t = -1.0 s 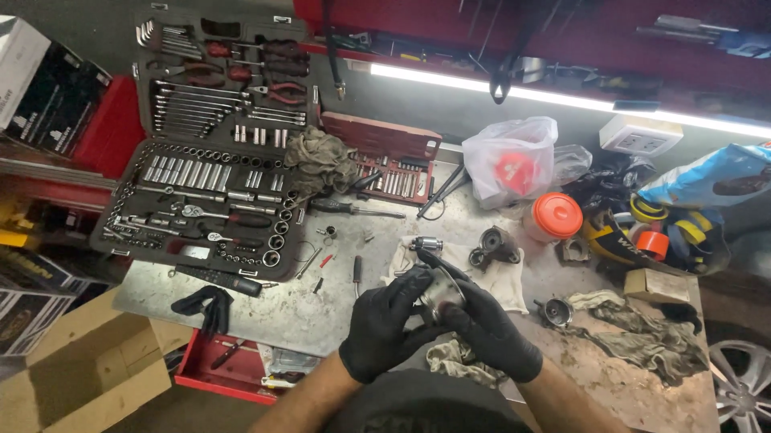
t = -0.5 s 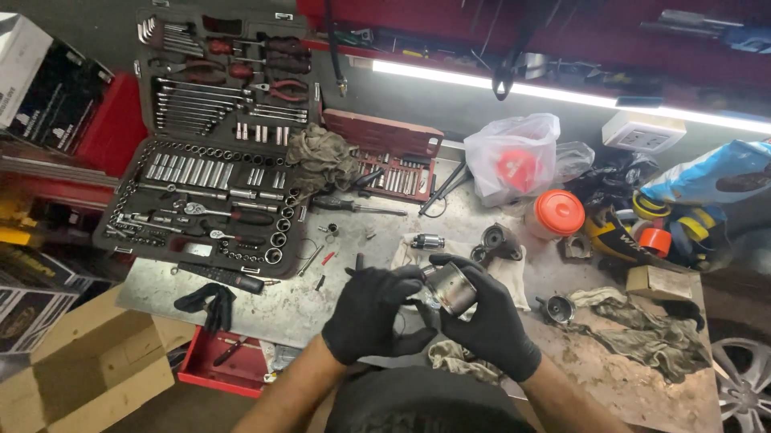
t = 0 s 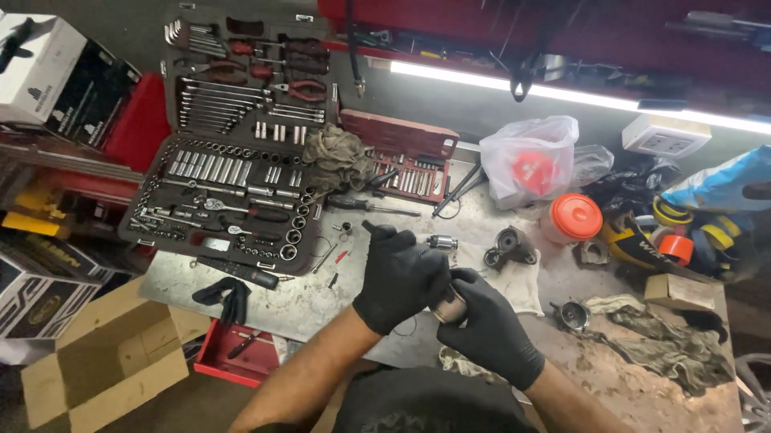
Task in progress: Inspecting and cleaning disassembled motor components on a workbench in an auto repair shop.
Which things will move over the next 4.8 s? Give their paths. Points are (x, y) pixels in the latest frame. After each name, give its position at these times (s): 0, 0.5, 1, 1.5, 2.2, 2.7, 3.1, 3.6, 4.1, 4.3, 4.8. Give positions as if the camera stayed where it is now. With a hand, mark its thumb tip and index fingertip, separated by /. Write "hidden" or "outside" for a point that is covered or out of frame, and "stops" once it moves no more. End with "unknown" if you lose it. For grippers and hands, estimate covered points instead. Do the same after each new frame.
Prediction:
cylindrical metal motor housing: (448, 306) (444, 304) (447, 307) (447, 287) (447, 290) (445, 283) (448, 291) (453, 287) (458, 289) (458, 285) (453, 283)
flat dark metal file: (371, 229) (369, 226) (377, 229) (356, 227) (360, 231) (370, 225) (357, 225) (375, 218) stops
left hand: (452, 271)/(438, 285) (438, 266)/(434, 278) (441, 262)/(432, 275) (432, 261)/(421, 276) (436, 255)/(421, 271) (424, 242)/(414, 271) (436, 255)/(421, 269) (451, 254)/(434, 269) (448, 253)/(433, 269) (459, 256)/(436, 265) (441, 247)/(432, 258)
right hand: (450, 327)/(441, 306) (447, 324)/(444, 308) (444, 321)/(440, 304) (448, 314)/(448, 302) (434, 306)/(440, 292) (431, 305)/(433, 276) (442, 312)/(434, 287) (446, 308)/(441, 284) stops

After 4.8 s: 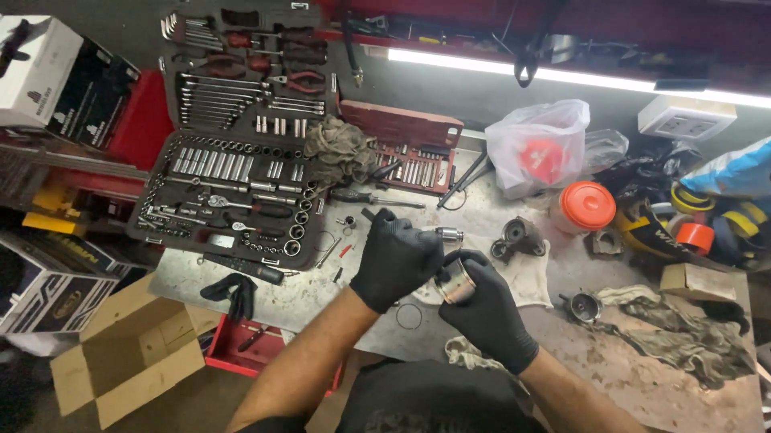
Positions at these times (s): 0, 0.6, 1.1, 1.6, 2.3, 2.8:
flat dark metal file: (369, 215) (385, 223) (389, 227) (374, 227) (379, 221) (379, 220)
left hand: (442, 245)/(432, 257) (459, 262)/(439, 265) (460, 265)/(440, 266) (441, 253)/(428, 265) (450, 259)/(436, 258) (452, 260)/(437, 260)
right hand: (451, 304)/(444, 279) (439, 304)/(446, 281) (434, 301)/(443, 277) stops

